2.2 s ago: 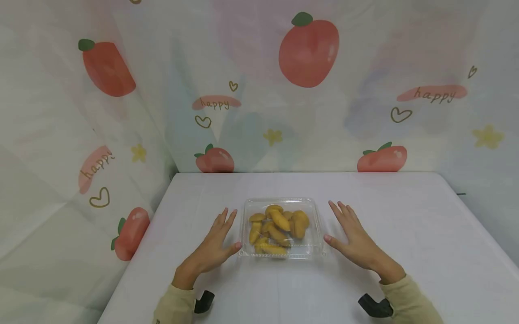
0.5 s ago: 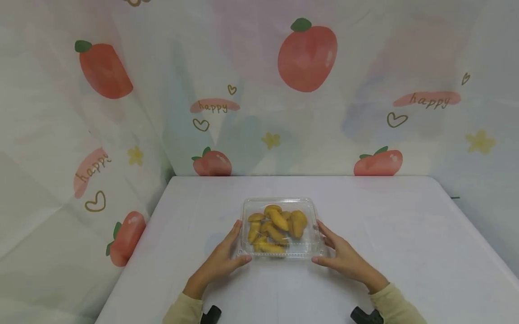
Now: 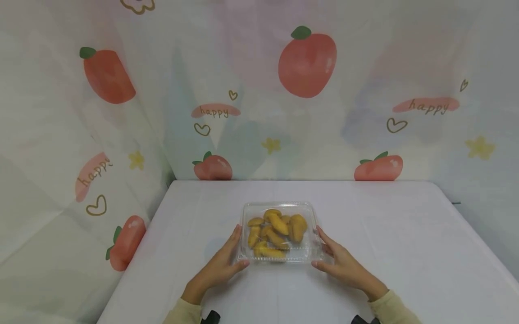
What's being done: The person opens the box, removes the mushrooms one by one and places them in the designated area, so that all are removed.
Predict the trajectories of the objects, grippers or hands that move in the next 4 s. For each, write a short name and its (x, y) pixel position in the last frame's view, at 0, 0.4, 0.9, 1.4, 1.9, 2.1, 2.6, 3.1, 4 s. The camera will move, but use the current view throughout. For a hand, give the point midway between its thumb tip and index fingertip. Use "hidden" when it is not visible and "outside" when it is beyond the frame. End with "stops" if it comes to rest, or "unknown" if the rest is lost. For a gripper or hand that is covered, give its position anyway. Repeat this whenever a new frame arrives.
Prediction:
left hand: (254, 241) (253, 243) (253, 242) (255, 240) (253, 239) (254, 239) (254, 240) (255, 240) (254, 229)
right hand: (323, 242) (323, 242) (322, 242) (321, 241) (322, 241) (322, 240) (325, 237) (328, 239) (335, 231)

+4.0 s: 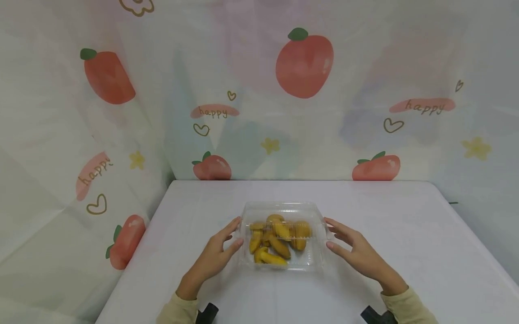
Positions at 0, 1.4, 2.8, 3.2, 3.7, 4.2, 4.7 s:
left hand: (252, 228) (248, 208) (252, 192) (251, 189) (252, 189) (254, 192) (255, 196)
right hand: (332, 230) (333, 212) (325, 196) (321, 193) (319, 193) (318, 194) (316, 197)

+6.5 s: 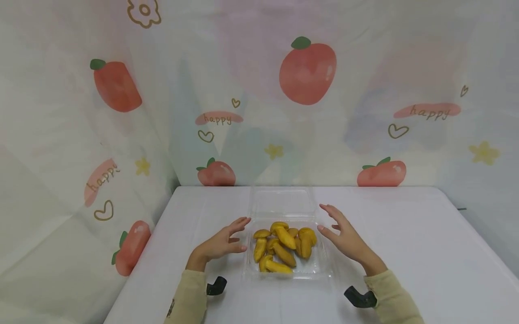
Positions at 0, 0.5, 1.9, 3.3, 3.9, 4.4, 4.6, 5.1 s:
yellow mushroom: (283, 235) (283, 235) (284, 234) (285, 241) (287, 240) (298, 232) (302, 232) (314, 227)
right hand: (327, 216) (322, 219) (294, 237) (299, 245) (296, 237) (306, 229) (310, 227) (323, 219)

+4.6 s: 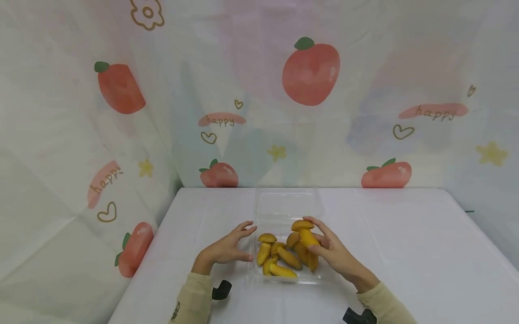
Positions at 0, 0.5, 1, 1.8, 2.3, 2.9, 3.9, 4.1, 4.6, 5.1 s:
yellow mushroom: (306, 234) (318, 229) (323, 223) (341, 218) (349, 221) (345, 233) stops
right hand: (314, 230) (327, 221) (334, 219) (350, 217) (355, 220) (353, 230) (356, 229) (356, 227) (350, 223) (341, 226)

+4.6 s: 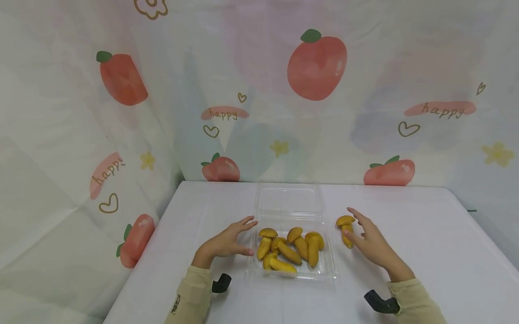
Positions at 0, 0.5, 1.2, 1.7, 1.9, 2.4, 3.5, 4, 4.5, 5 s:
yellow mushroom: (314, 248) (314, 248) (314, 248) (314, 248) (314, 248) (313, 250) (316, 243) (317, 238) (320, 228) (332, 223)
right hand: (352, 220) (342, 222) (329, 230) (320, 239) (318, 242) (318, 248) (325, 227) (320, 229) (328, 221) (339, 217)

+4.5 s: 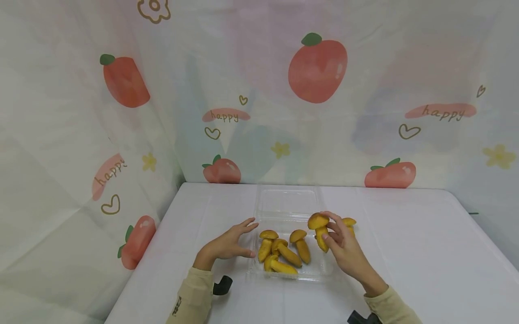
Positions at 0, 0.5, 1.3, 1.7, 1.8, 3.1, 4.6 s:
yellow mushroom: (320, 230) (333, 225) (356, 221) (364, 222) (365, 222) (371, 232) (369, 233)
right hand: (329, 223) (340, 219) (363, 215) (371, 216) (373, 216) (379, 227) (380, 225)

